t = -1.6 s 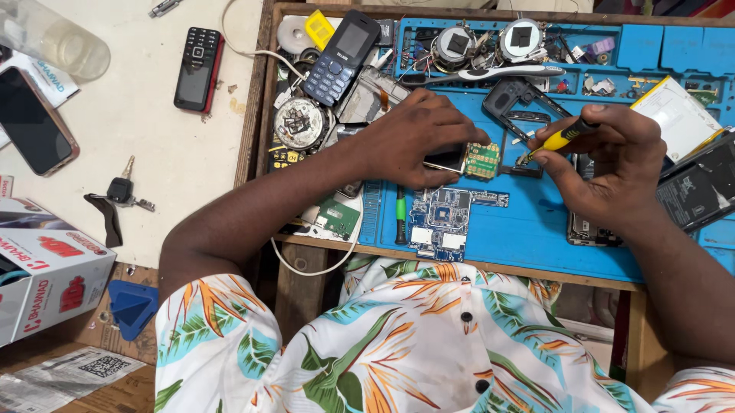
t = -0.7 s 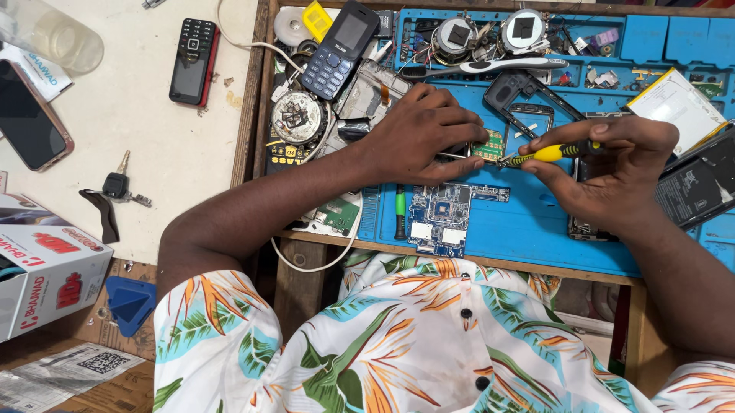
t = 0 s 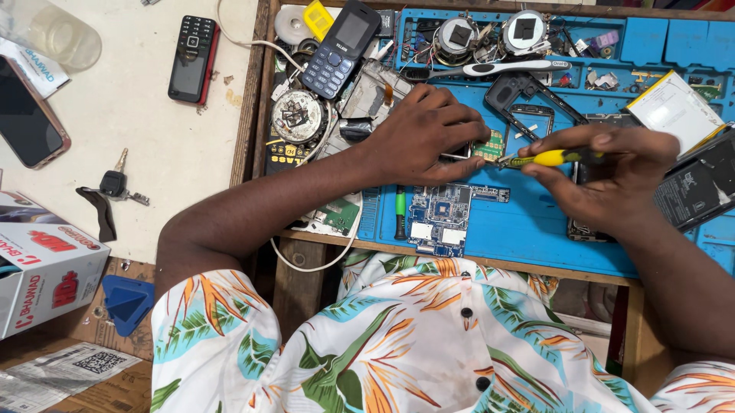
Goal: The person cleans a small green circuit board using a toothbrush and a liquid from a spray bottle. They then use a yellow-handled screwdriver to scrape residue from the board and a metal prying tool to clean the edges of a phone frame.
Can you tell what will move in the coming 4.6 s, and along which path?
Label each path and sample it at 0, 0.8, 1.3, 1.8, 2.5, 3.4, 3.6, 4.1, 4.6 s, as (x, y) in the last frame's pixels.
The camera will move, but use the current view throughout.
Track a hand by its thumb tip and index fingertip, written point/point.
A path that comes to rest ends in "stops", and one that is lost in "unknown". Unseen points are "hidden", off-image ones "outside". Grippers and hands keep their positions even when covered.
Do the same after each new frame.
yellow-handled screwdriver: (549, 157) (544, 157) (594, 129) (587, 130) (586, 123) (577, 125) (570, 127) (521, 162) (548, 147)
small green circuit board with screen: (473, 147) (476, 146) (472, 148) (470, 145) (473, 143) (469, 157) (468, 154) (465, 156) (452, 164)
small metal keypad plate: (489, 145) (491, 143) (486, 124) (491, 113) (489, 100) (491, 115) (487, 112) (487, 113) (493, 140)
left hand: (479, 166)/(482, 138) (481, 165)/(483, 135) (481, 137)/(485, 127) (480, 113)/(490, 96) (479, 129)/(492, 63) (445, 184)/(496, 123) (451, 181)/(494, 121) (446, 180)/(480, 134) (420, 182)/(476, 145)
right hand: (533, 171)/(600, 143) (525, 166)/(592, 140) (571, 138)/(651, 95) (567, 143)/(639, 96) (565, 138)/(633, 91) (559, 141)/(618, 90) (560, 142)/(582, 102) (510, 191)/(487, 171) (524, 178)/(508, 159)

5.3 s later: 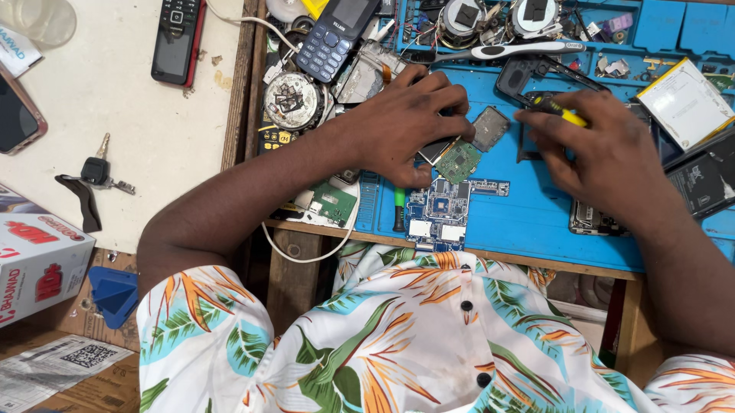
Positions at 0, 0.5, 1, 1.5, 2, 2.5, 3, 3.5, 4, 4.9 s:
yellow-handled screwdriver: (571, 117) (616, 109) (577, 116) (550, 131) (536, 131) (519, 137) (522, 124) (520, 128) (515, 134) (590, 114)
left hand: (422, 183)/(465, 134) (446, 189)/(459, 136) (479, 132)/(489, 103) (479, 136)/(481, 105) (471, 127)/(481, 105) (472, 128)/(480, 107) (472, 133)/(482, 101) (471, 132)/(482, 97) (472, 135)/(480, 96) (474, 121)/(480, 107)
right hand: (547, 146)/(523, 117) (588, 112)/(643, 69) (570, 129)/(580, 109) (553, 143)/(557, 125) (554, 156)/(531, 133) (555, 162)/(526, 140) (550, 154)/(526, 128) (549, 162)/(522, 132) (550, 163)/(522, 140) (591, 122)/(600, 101)

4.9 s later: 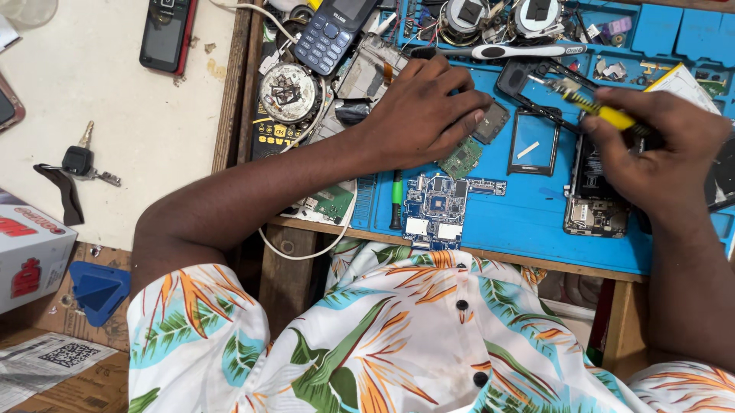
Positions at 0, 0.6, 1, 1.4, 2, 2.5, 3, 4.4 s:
yellow-handled screwdriver: (611, 116) (689, 77) (637, 95) stops
dark gray toothbrush: hidden hidden hidden hidden (537, 148) (526, 160) (529, 154) (530, 149)
small green circuit board with screen: (455, 155) (451, 149) (438, 144) (438, 144) (445, 149) (446, 150) (447, 152) (451, 146)
left hand: (478, 119)/(483, 104) (450, 146)/(458, 131) (436, 81)/(445, 20) (434, 62)/(447, 34) (468, 134)/(488, 114) (443, 185)/(461, 136) (442, 184)/(460, 140) (455, 176)/(457, 132)
right hand: (594, 122)/(603, 101) (674, 97)/(671, 87) (625, 108)/(631, 99) (588, 116)/(601, 113) (552, 163)/(528, 147) (580, 184)/(553, 165) (576, 176)/(554, 161) (581, 178)/(560, 162)

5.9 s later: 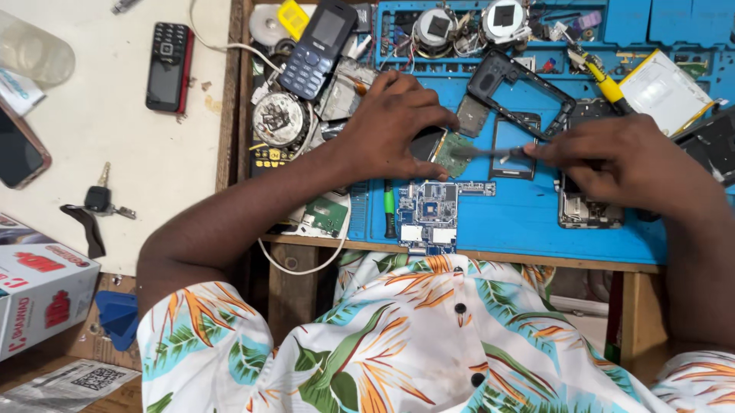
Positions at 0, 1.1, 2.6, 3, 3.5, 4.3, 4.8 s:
dark gray toothbrush: (519, 151) (515, 141) (512, 169) (517, 162) (513, 159) (500, 160) (502, 162)
small metal keypad plate: (472, 115) (465, 122) (457, 119) (453, 121) (456, 123) (460, 113) (460, 113)
left hand: (440, 182)/(450, 127) (443, 184)/(465, 103) (433, 180)/(454, 110) (429, 182)/(450, 117) stops
right hand: (564, 176)/(538, 160) (571, 166)/(534, 149) (558, 181)/(530, 165) (552, 168)/(532, 151) (552, 179)/(516, 157) (544, 178)/(520, 164) (541, 176)/(504, 151)

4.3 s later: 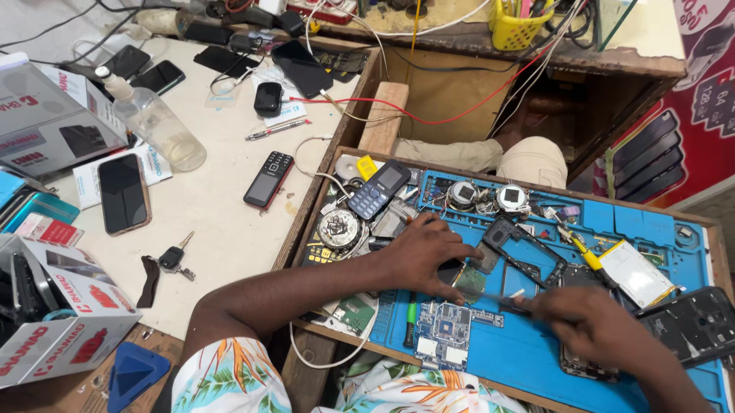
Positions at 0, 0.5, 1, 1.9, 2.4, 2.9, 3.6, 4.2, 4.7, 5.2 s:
dark gray toothbrush: (517, 303) (518, 306) (517, 305) (526, 303) (526, 305) (527, 302) (533, 286) (526, 284) (539, 272) (587, 258)
clear spray bottle: (157, 124) (157, 124) (157, 124) (157, 124) (157, 124) (157, 124) (157, 124) (171, 123) (170, 77) (419, 240)
small green circuit board with screen: (461, 276) (463, 277) (464, 276) (465, 274) (466, 274) (464, 273) (458, 267) (442, 261) stops
left hand: (457, 308)/(477, 258) (459, 309)/(478, 259) (461, 308)/(478, 258) (462, 306)/(480, 256) (464, 308)/(479, 256) (462, 306)/(477, 255) (461, 288)/(470, 235) (162, 85)/(68, 52) (202, 65)/(113, 24) (451, 253)/(465, 144)
right hand: (555, 326)/(534, 309) (552, 325)/(520, 297) (555, 324)/(524, 299) (557, 316)/(528, 295) (550, 318)/(529, 294) (550, 319)/(526, 299) (545, 306)/(532, 283) (535, 309)/(525, 281) (542, 289)/(541, 265) (587, 282)/(597, 251)

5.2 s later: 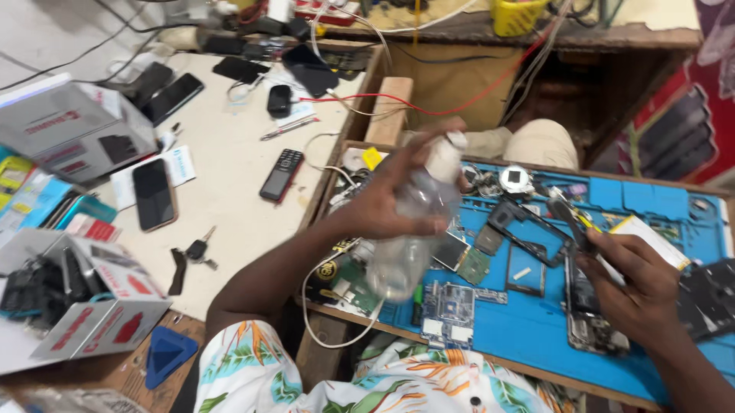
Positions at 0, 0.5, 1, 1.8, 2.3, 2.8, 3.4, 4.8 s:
dark gray toothbrush: (583, 237) (582, 254) (570, 269) (585, 262) (577, 266) (574, 279) (564, 282) (560, 274)
clear spray bottle: (416, 224) (444, 291) (437, 317) (439, 317) (437, 317) (437, 314) (438, 316) hidden
left hand: (442, 232)/(453, 128) (471, 300)/(510, 219) (458, 299)/(518, 238) (439, 318)/(518, 259) (438, 316)/(513, 263) (445, 318)/(518, 264) (451, 323)/(513, 269) unknown
right hand: (585, 261)/(591, 230) (582, 270)/(589, 241) (579, 279)/(568, 269) (594, 282)/(586, 275) (588, 281)/(579, 273) (580, 287)/(570, 281) (574, 288)/(567, 285) (577, 288)/(564, 271)

